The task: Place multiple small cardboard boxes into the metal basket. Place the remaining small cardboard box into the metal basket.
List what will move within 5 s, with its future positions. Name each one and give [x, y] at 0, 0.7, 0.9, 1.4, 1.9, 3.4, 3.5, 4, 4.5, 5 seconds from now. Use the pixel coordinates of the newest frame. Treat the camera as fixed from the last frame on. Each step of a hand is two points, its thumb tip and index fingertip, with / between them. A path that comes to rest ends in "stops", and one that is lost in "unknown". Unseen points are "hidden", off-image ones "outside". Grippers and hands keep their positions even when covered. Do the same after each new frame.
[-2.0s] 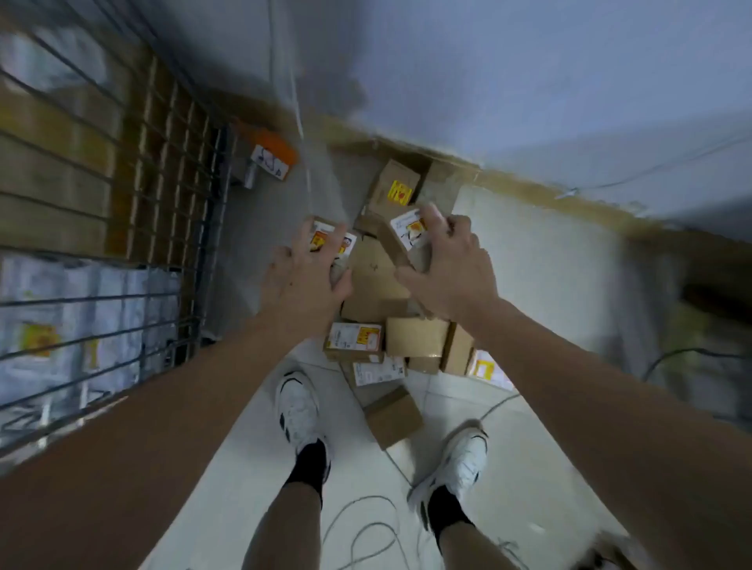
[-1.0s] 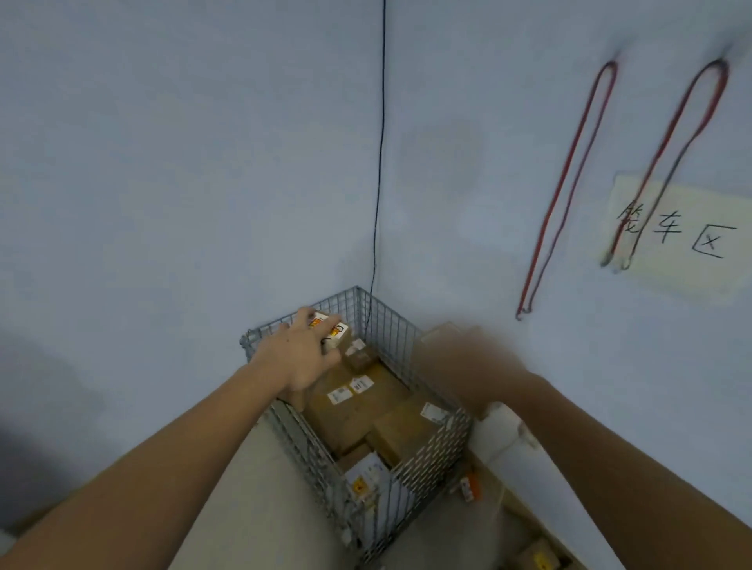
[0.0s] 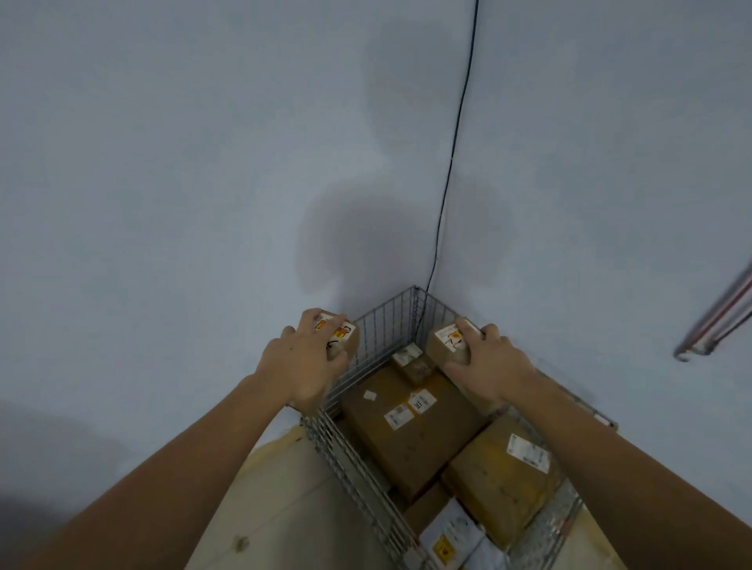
small cardboard box with label marked 3-2: [335, 340] [373, 279] [400, 287] [416, 338] [436, 381] stops
small cardboard box with label marked 4-2: [454, 349] [455, 321] [463, 329] [457, 367] [453, 401] [450, 394] stops
left hand: [346, 346]/[343, 312] [375, 284]/[386, 267] [402, 294]/[413, 277] [424, 343]/[422, 330] [440, 387]/[443, 376] [459, 268]/[489, 255] [465, 275]/[501, 264] [583, 557]/[688, 550] outside outside
right hand: [442, 358]/[459, 316] [443, 325]/[474, 305] [452, 333]/[480, 318] [445, 364]/[476, 365] [445, 395]/[464, 400] [485, 298]/[528, 290] [491, 309]/[543, 305] outside outside outside

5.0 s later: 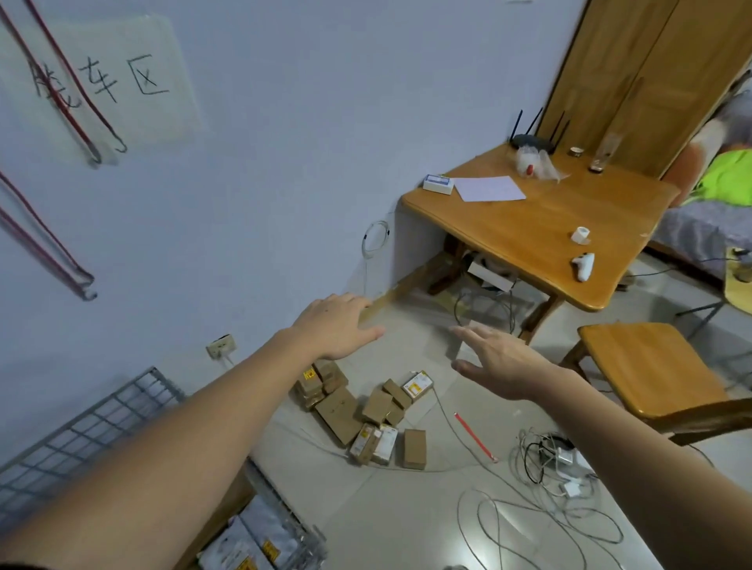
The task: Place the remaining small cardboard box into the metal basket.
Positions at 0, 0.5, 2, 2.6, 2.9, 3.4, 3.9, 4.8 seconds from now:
plain taped cardboard box: [377, 407] [377, 407] [381, 396] [376, 398] [369, 376] [329, 262] [298, 264] outside
small box with white label and orange square sticker: [417, 385] [417, 385] [416, 380] [419, 381] [418, 345] [374, 228] [313, 195] [36, 544]
left hand: [384, 325]/[371, 299] [375, 280]/[350, 269] [391, 388]/[374, 385] [390, 392]/[365, 384] [383, 364]/[353, 364] [339, 241]/[308, 230] [305, 230]/[256, 210] outside
right hand: [450, 359]/[451, 324] [432, 279]/[421, 256] [430, 380]/[418, 367] [426, 386]/[419, 370] [417, 349]/[419, 334] [380, 228]/[370, 212] [337, 193]/[294, 161] [81, 557]/outside

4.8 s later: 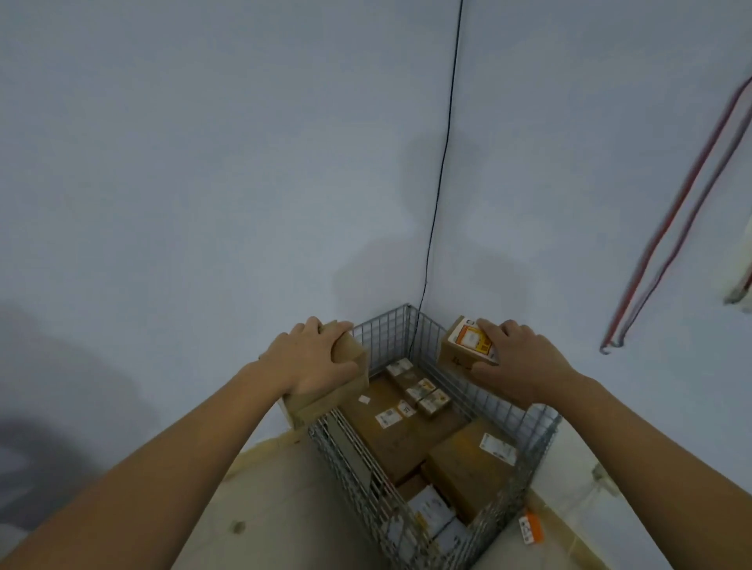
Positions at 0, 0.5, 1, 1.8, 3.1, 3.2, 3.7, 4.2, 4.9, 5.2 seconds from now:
plain taped cardboard box: [330, 378] [327, 331] [328, 289] [395, 297] [385, 374] [387, 374] [378, 371] [378, 371] hidden hidden
small box with white label and orange square sticker: [470, 348] [443, 317] [415, 293] [446, 327] [390, 392] [391, 391] [389, 390] [389, 390] hidden hidden
left hand: [358, 360]/[354, 320] [347, 322]/[346, 294] [343, 289]/[348, 273] [403, 305]/[408, 289] [389, 381]/[388, 369] [393, 380]/[390, 370] [399, 347]/[398, 345] [431, 290]/[449, 282] [509, 366]/[563, 361] [585, 473]/[662, 487]
right hand: [469, 357]/[478, 313] [437, 324]/[453, 295] [408, 299]/[430, 282] [436, 330]/[467, 330] [391, 396]/[399, 397] [394, 397]/[400, 396] [407, 374]/[415, 377] [445, 307]/[468, 307] [517, 422]/[582, 425] outside

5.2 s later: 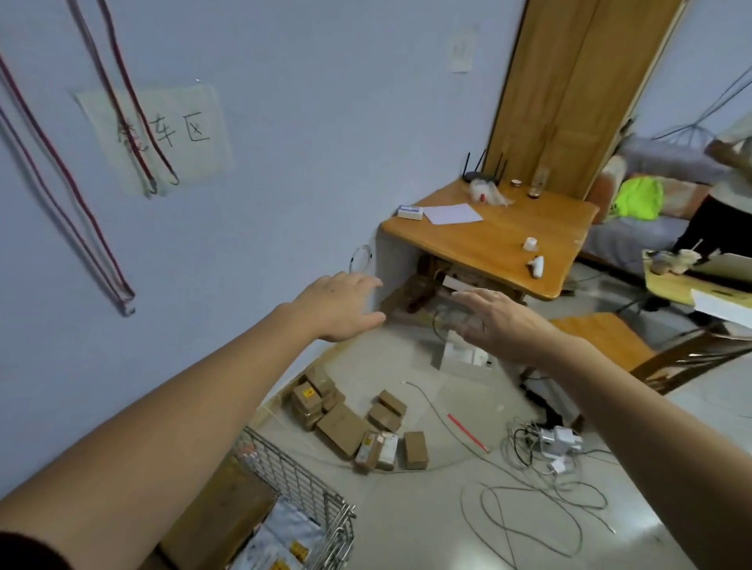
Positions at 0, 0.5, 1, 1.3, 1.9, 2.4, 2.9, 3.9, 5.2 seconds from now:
small box with white label and red stamp: [384, 417] [384, 417] [384, 417] [384, 417] [384, 417] [384, 417] [382, 417] [383, 411] [373, 346]
narrow box with yellow and red sticker: [392, 403] [392, 403] [392, 403] [392, 403] [392, 403] [392, 403] [388, 404] [393, 394] [378, 320]
left hand: [383, 312]/[379, 277] [452, 272]/[442, 253] [412, 258]/[396, 245] [398, 249]/[383, 242] [378, 284]/[364, 286] [383, 381]/[370, 386] [388, 411]/[375, 412] [386, 404]/[370, 406] [376, 327]/[365, 342]
right hand: [457, 325]/[454, 292] [502, 280]/[495, 259] [456, 252]/[445, 238] [435, 245]/[425, 235] [408, 277]/[396, 273] [401, 367]/[396, 365] [386, 401]/[389, 399] [394, 405]/[397, 387] [378, 328]/[376, 318]

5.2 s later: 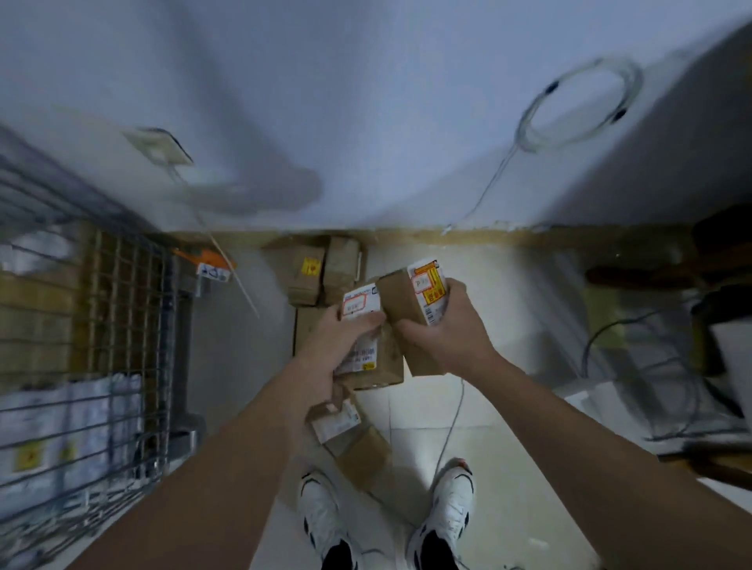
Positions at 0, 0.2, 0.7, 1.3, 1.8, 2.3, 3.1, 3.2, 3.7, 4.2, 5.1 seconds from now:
small box with white label and red stamp: [369, 336] [275, 242] hidden hidden hidden hidden hidden hidden outside outside outside
narrow box with yellow and red sticker: [416, 308] [376, 187] hidden hidden hidden hidden hidden hidden outside outside outside
left hand: [392, 318]/[364, 312] [328, 249]/[267, 192] unknown
right hand: [397, 324]/[430, 291] [349, 239]/[404, 164] unknown

